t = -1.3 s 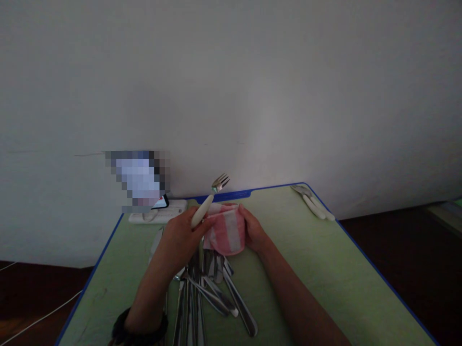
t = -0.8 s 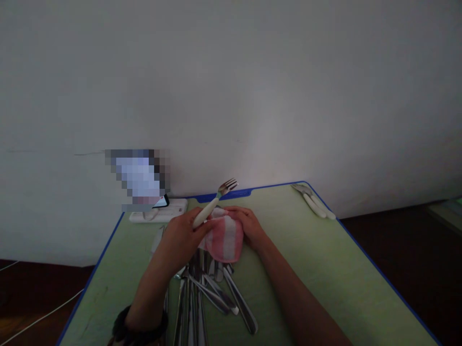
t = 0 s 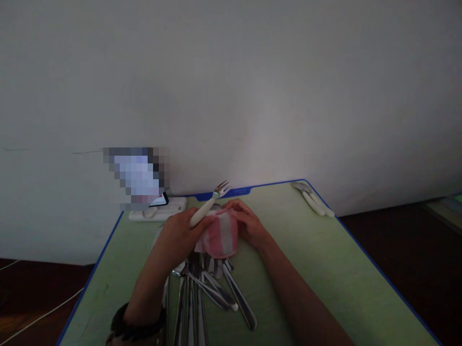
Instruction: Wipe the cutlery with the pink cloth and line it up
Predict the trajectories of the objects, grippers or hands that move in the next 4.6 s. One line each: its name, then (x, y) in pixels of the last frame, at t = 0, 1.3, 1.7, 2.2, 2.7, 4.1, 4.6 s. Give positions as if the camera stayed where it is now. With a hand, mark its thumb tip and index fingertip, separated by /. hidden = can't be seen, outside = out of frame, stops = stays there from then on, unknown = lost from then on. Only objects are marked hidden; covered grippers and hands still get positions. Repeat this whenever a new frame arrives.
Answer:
white-handled fork: (208, 205) (201, 199) (208, 204) (216, 217) (218, 226) (211, 221) (214, 223)
pink and white cloth: (219, 234) (217, 228) (228, 208) (229, 206) (228, 210) (227, 205) (229, 210)
left hand: (211, 215)/(205, 225) (207, 211)/(199, 219) (210, 213)/(208, 211) (217, 227)/(216, 236) (220, 234)/(221, 234) (210, 230)/(205, 238) (213, 230)/(209, 240)
right hand: (230, 213)/(229, 209) (224, 226)/(216, 213) (238, 199)/(229, 197) (239, 205)/(231, 203) (225, 212)/(222, 206) (247, 192)/(230, 193) (235, 205)/(226, 200)

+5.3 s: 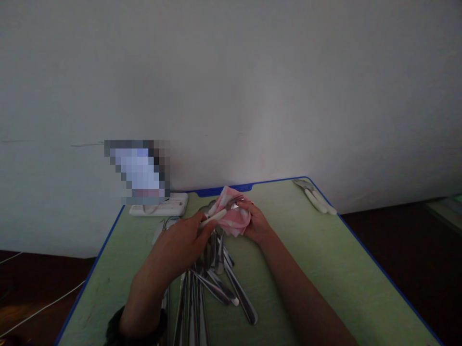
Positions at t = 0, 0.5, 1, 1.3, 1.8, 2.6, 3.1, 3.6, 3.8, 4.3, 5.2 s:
white-handled fork: (220, 214) (221, 209) (210, 196) (213, 200) (217, 207) (207, 199) (210, 202) (212, 205) (219, 211) (222, 216) (220, 211)
left hand: (214, 222)/(207, 230) (211, 216)/(208, 227) (211, 209)/(201, 220) (215, 212)/(205, 215) (215, 216)/(211, 218) (203, 208)/(199, 215) (207, 213)/(201, 222) (210, 212)/(205, 221) (216, 223)/(212, 237) (220, 230)/(218, 241) (209, 216)/(206, 222)
right hand: (236, 204)/(230, 198) (236, 209)/(228, 199) (244, 199)/(233, 194) (241, 201)/(229, 198) (241, 201)/(231, 200) (230, 207)/(226, 200) (234, 208)/(228, 198) (234, 202)/(229, 193) (248, 194)/(234, 189) (243, 199)/(233, 199) (241, 194)/(235, 194)

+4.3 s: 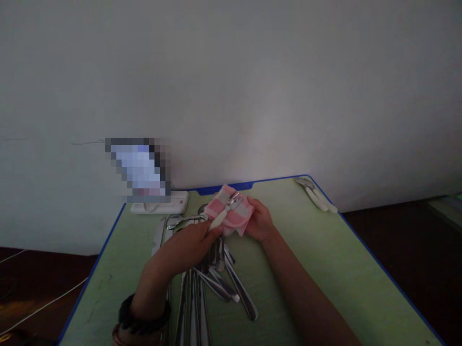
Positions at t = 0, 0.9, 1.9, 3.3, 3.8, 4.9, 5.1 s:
white-handled fork: (222, 214) (221, 209) (229, 216) (233, 218) (230, 221) stops
pink and white cloth: (230, 210) (232, 207) (237, 215) (240, 215) (236, 217) stops
left hand: (221, 228)/(219, 239) (209, 214)/(207, 220) (223, 224)/(222, 220) (226, 233)/(223, 223) (227, 236)/(225, 226) stops
right hand: (244, 197)/(233, 197) (241, 192)/(235, 192) (237, 204)/(239, 203) (238, 208)/(238, 203) (244, 197)/(238, 201) (248, 200)/(241, 205) (248, 199)/(240, 205)

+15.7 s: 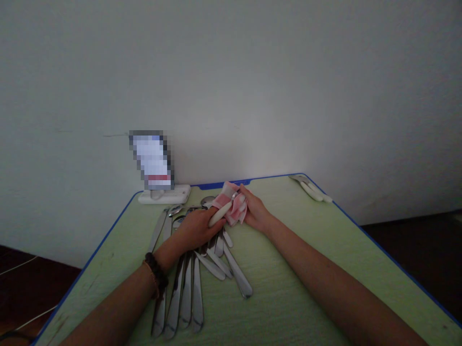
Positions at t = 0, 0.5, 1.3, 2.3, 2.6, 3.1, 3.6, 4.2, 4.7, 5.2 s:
pink and white cloth: (231, 203) (233, 202) (233, 202) (239, 197) (236, 199) (235, 201) (237, 197) (239, 197) (238, 198) (234, 201)
left hand: (224, 220)/(223, 213) (223, 218)/(224, 212) (223, 219)/(226, 208) (224, 218)/(221, 215) (224, 218)/(224, 210) (224, 219)/(226, 206) (224, 218)/(222, 212) (222, 216)/(226, 203) stops
right hand: (239, 184)/(231, 188) (243, 182)/(233, 190) (241, 182)/(234, 188) (256, 177)/(238, 178) (243, 183)/(237, 184) (238, 190)/(235, 182) (243, 185)/(238, 184) (254, 179)/(237, 180) (252, 180)/(236, 182) (241, 185)/(233, 187)

